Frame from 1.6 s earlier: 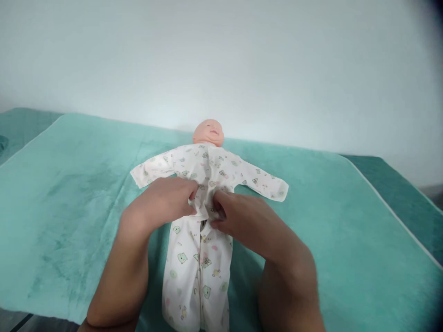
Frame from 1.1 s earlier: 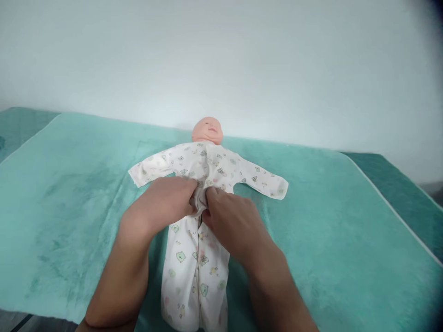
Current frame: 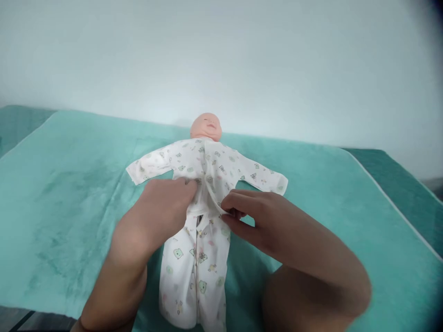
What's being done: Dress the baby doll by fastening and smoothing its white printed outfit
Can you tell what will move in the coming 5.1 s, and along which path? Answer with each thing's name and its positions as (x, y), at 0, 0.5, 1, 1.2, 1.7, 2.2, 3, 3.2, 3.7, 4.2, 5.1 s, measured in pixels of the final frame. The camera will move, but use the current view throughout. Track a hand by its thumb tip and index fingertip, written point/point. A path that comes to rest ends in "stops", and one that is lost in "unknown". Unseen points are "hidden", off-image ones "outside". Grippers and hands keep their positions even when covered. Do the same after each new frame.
white printed baby shirt: (206, 172) (205, 175) (198, 181) (199, 181) (199, 185) (201, 184) (201, 184) (201, 184) (200, 184) (203, 180) (203, 181)
left hand: (176, 204)/(185, 205) (181, 217)/(187, 216) (172, 225)/(180, 228) (178, 219)/(175, 225) (170, 188)/(172, 192) (142, 179)/(143, 170) (137, 174)/(132, 162) (133, 176)/(131, 164) (133, 172)/(137, 159) (145, 175)/(139, 159) (133, 182)/(133, 166)
right hand: (230, 215)/(232, 224) (214, 214)/(204, 217) (208, 220)/(204, 225) (207, 221)/(205, 230) (216, 161)/(212, 149) (207, 162)/(208, 148) (209, 164)/(208, 150) (208, 164)/(208, 150) (220, 158)/(220, 147) (263, 178)/(261, 172) (262, 188)/(267, 174)

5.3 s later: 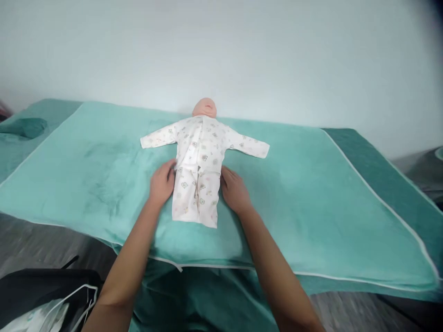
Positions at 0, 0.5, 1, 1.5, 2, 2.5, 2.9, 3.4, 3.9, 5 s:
left hand: (172, 171)/(176, 161) (193, 228)/(186, 205) (175, 227)/(182, 220) (159, 197)/(163, 191) (180, 174)/(182, 165) (177, 174)/(180, 166) (175, 173)/(179, 169) (174, 173)/(178, 175) (175, 174)/(179, 175) (174, 178)/(180, 170)
right hand: (220, 178)/(214, 165) (210, 232)/(215, 220) (225, 232)/(224, 233) (239, 198)/(232, 199) (219, 160)/(221, 152) (207, 169)/(205, 161) (200, 166)/(195, 166) (196, 167)/(190, 168) (203, 159)/(197, 165) (214, 180)/(207, 169)

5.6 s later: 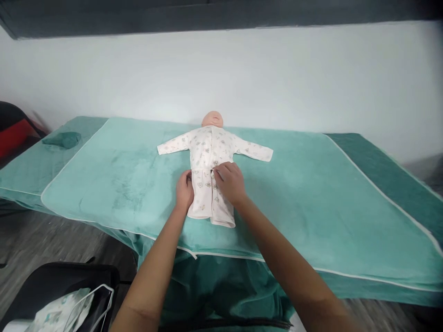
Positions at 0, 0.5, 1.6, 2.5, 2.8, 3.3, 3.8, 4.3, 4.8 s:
left hand: (189, 178)/(194, 172) (189, 178)/(194, 172) (182, 164)/(184, 155) (172, 161)/(172, 153) (169, 161)/(166, 152) (172, 162)/(175, 148) (175, 163)/(183, 152) (173, 162)/(174, 152) (172, 161)/(170, 149)
right hand: (216, 171)/(213, 173) (229, 175)/(228, 172) (251, 163)/(254, 154) (262, 172)/(270, 165) stops

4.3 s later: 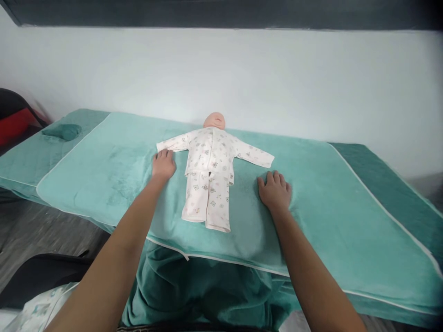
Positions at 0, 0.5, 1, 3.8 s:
white cloth with teal print: (42, 309) (42, 309) (42, 309) outside
left hand: (172, 161)/(173, 152) (171, 160)/(170, 148) (171, 160)/(169, 149) outside/(145, 317)
right hand: (261, 178)/(269, 173) (261, 178)/(268, 173) (261, 178)/(269, 173) outside/(202, 283)

